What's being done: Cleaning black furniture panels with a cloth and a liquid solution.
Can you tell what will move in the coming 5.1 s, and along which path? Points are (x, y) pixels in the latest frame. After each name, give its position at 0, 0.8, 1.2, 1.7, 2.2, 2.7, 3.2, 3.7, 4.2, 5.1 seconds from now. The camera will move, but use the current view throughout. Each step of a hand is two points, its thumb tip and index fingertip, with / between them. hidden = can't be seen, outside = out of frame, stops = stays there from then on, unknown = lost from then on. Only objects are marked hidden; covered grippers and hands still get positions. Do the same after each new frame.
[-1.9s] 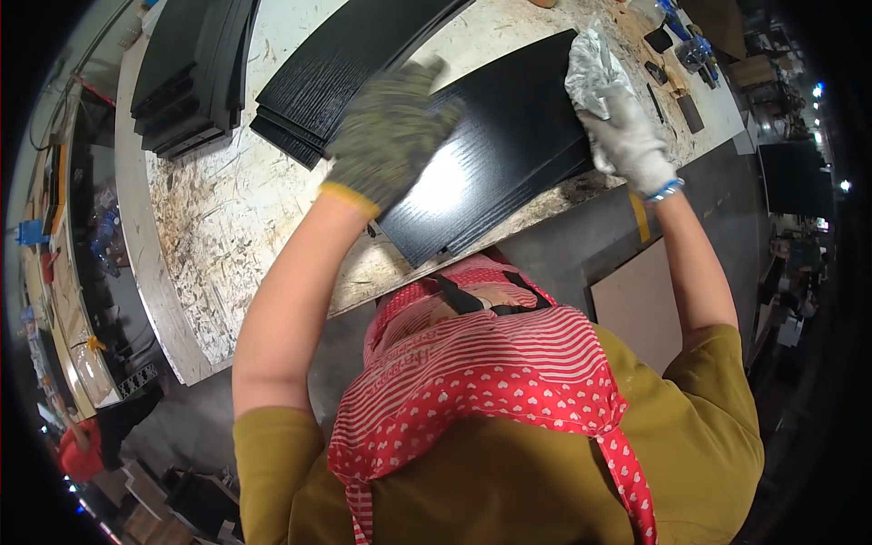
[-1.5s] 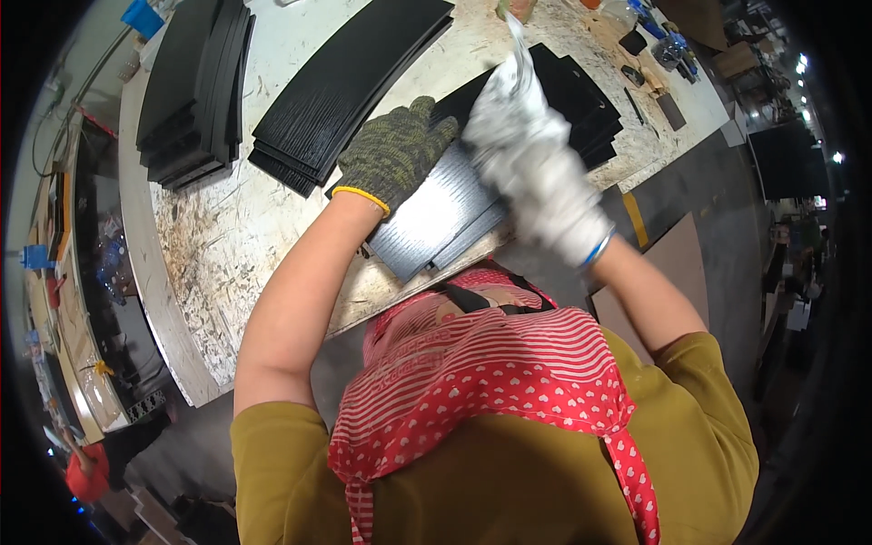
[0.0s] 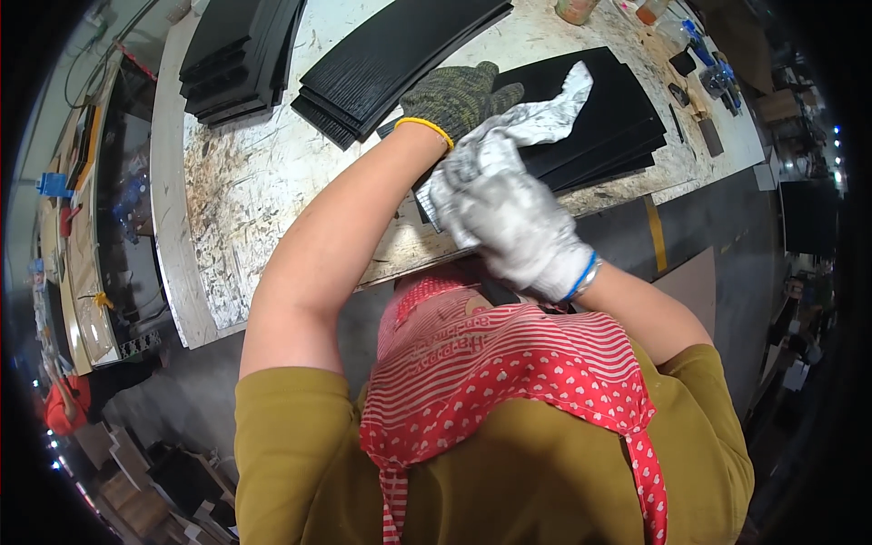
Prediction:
stained white cloth: (497, 147) (506, 144) (482, 144) (486, 144) (585, 103) (515, 124) (497, 132) (490, 139) (503, 126) (511, 132)
left hand: (517, 97)/(485, 75) (519, 99)/(488, 81) (526, 96)/(491, 81) (524, 95)/(493, 83) (526, 87)/(493, 81) (497, 94)/(499, 82) (527, 90)/(496, 85) (525, 88)/(493, 86) (520, 87)/(495, 84) (518, 86)/(489, 81)
right hand: (487, 231)/(468, 204) (497, 245)/(479, 232) (480, 241)/(453, 216) (474, 237)/(457, 223) (538, 161)/(539, 149) (491, 201)/(480, 184) (468, 229)/(449, 212) (473, 234)/(459, 221) (487, 219)/(470, 194) (495, 215)/(486, 207)

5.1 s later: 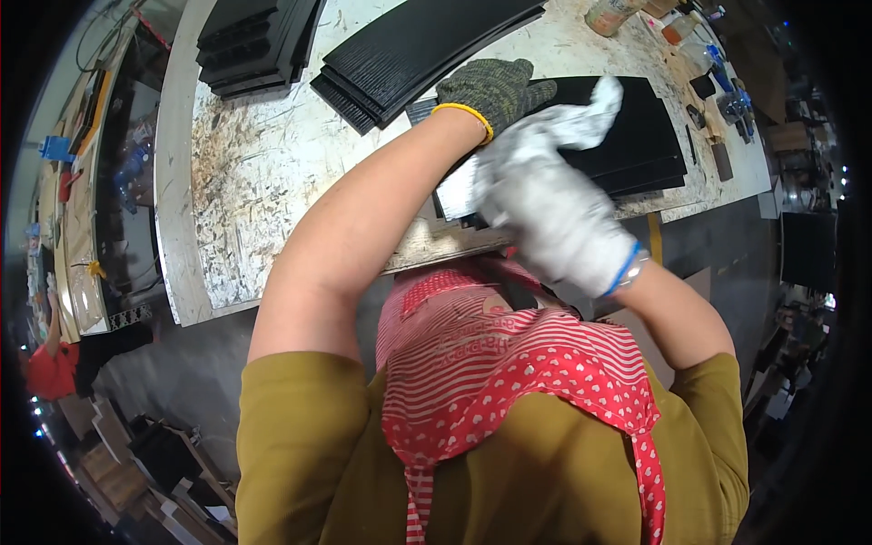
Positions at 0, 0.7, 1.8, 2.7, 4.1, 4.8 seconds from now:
stained white cloth: (538, 136) (530, 143) (709, 192) (682, 133) (570, 62) (434, 54)
left hand: (546, 91)/(516, 81) (552, 93)/(522, 83) (538, 98)/(518, 82) (595, 109)/(569, 92) (642, 187)/(644, 158) (653, 179)/(658, 142)
right hand: (514, 218)/(505, 208) (479, 227)/(462, 200) (710, 183)/(707, 172) (677, 179)/(669, 154) (579, 76)/(565, 74) (433, 59)/(436, 50)

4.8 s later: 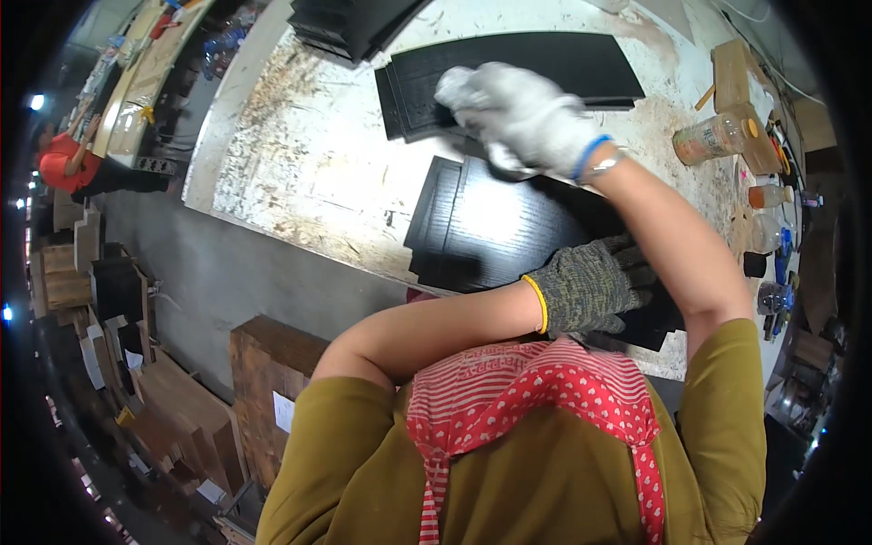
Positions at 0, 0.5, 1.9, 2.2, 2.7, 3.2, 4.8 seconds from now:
stained white cloth: (467, 102) (694, 171) (667, 187) (681, 186) (671, 158) (699, 178) (685, 246)
left hand: (622, 322)/(652, 291) (586, 121)/(591, 108) (691, 130)/(681, 97) (665, 214)/(677, 147) (740, 142)/(736, 117) (655, 29)/outside (706, 159)/(690, 103)
right hand: (460, 108)/(476, 98) (723, 184)/(722, 170) (705, 211)/(692, 175) (698, 183)/(684, 164) (686, 149)/(677, 117) (769, 156)/(742, 123) (708, 265)/(707, 250)

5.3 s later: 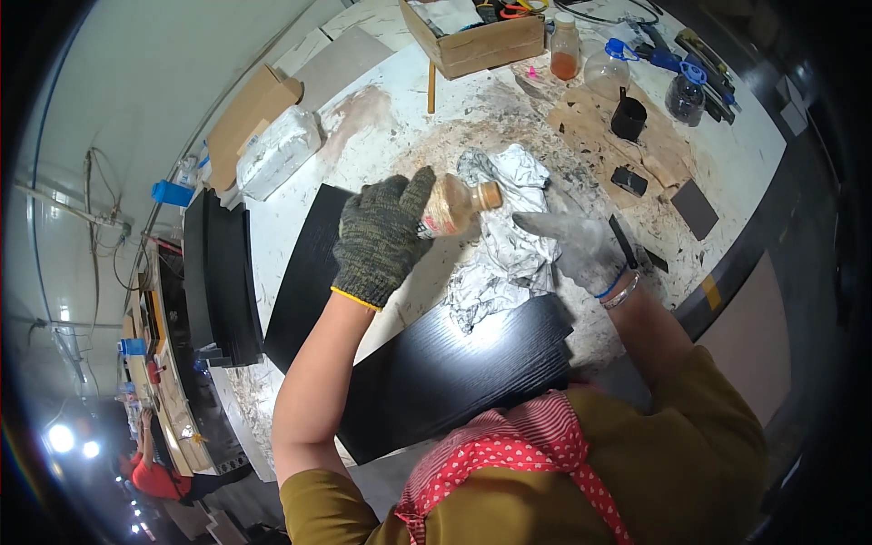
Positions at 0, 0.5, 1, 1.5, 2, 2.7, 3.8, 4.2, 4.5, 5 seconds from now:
stained white cloth: (504, 245) (514, 233) (526, 210) (594, 207) (485, 308) (520, 258) (457, 349) (417, 365) (372, 367) (310, 401)
plastic bottle with orange cap: (447, 206) (450, 210) (462, 164) (426, 151) stops
left hand: (425, 235)/(424, 172) (411, 213)/(424, 174) (474, 196)/(432, 150) (429, 193)/(378, 157) (375, 380)/(353, 352) (365, 366)/(365, 349) (360, 352)/(376, 333) (364, 353)/(375, 332) (442, 431)/(423, 388) (451, 415)/(444, 381)
right hand: (590, 243)/(547, 233) (550, 204)/(529, 176) (562, 179)/(553, 153) (619, 212)/(644, 159) (451, 352)/(426, 326) (496, 278)/(492, 237) (428, 366)/(428, 357) (394, 382)/(391, 366) (377, 382)/(357, 361) (333, 423)/(312, 420)

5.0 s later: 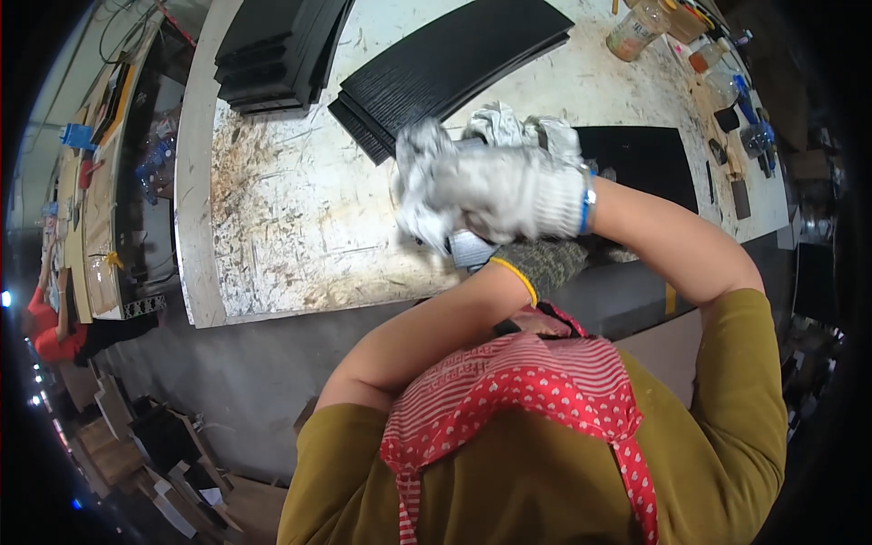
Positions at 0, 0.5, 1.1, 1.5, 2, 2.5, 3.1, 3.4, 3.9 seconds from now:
stained white cloth: (456, 150) (491, 120) (728, 173) (680, 146) (679, 180) (675, 181) (694, 184) (697, 153) (717, 174)
black wood-grain panel: (593, 163) (593, 163) (593, 163) (593, 163) (593, 163) (589, 207) (597, 205) (598, 143) (588, 190)
left hand: (602, 242)/(603, 203) (585, 253)/(588, 234) (639, 175)/(621, 118) (623, 169)/(604, 120) (574, 140)/(559, 102) (617, 169)/(591, 142) (562, 176)/(526, 155) (583, 100)/(554, 88) (581, 265)/(567, 242)
right hand: (467, 199)/(436, 182) (428, 200)/(405, 188) (725, 174)/(725, 145) (675, 111)/(665, 105) (690, 154)/(678, 143) (666, 193)/(665, 171) (698, 187)/(692, 167) (706, 143)/(694, 130) (747, 165)/(738, 150)

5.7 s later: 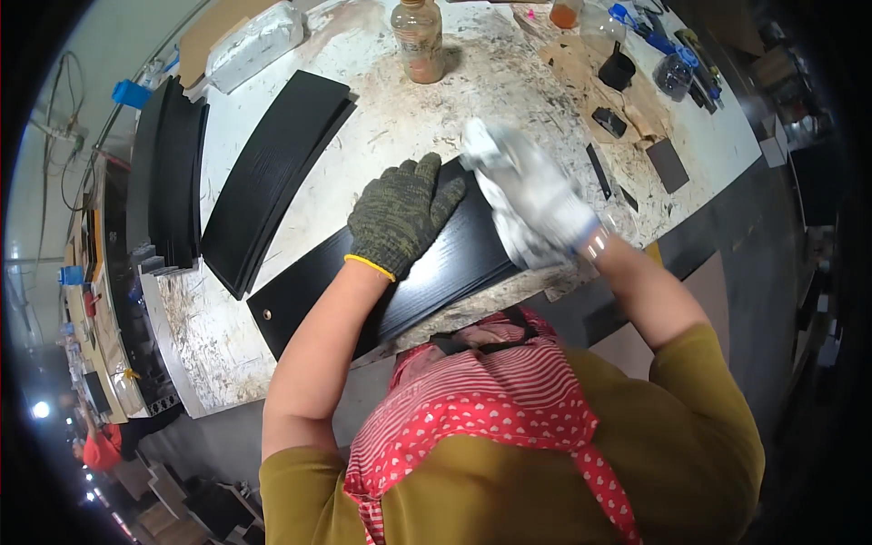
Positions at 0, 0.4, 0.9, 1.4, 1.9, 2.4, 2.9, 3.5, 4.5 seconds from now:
stained white cloth: (507, 204) (631, 195) (444, 243) (580, 278) (528, 228) (517, 214) (524, 208) (529, 198) (401, 327)
left hand: (459, 192)/(427, 166) (368, 211)/(347, 167) (330, 263)/(316, 226) (339, 257)/(325, 216) (469, 183)/(447, 147) (459, 178)/(444, 153) (462, 182)/(443, 152) (477, 174)/(446, 150) (322, 271)/(312, 244)
right hand: (476, 157)/(480, 139) (681, 166)/(649, 139) (422, 267)/(430, 263) (601, 217)/(619, 193) (493, 156)/(508, 146) (492, 150)/(503, 135) (489, 144)/(494, 130) (488, 134)/(499, 130) (347, 344)/(352, 322)

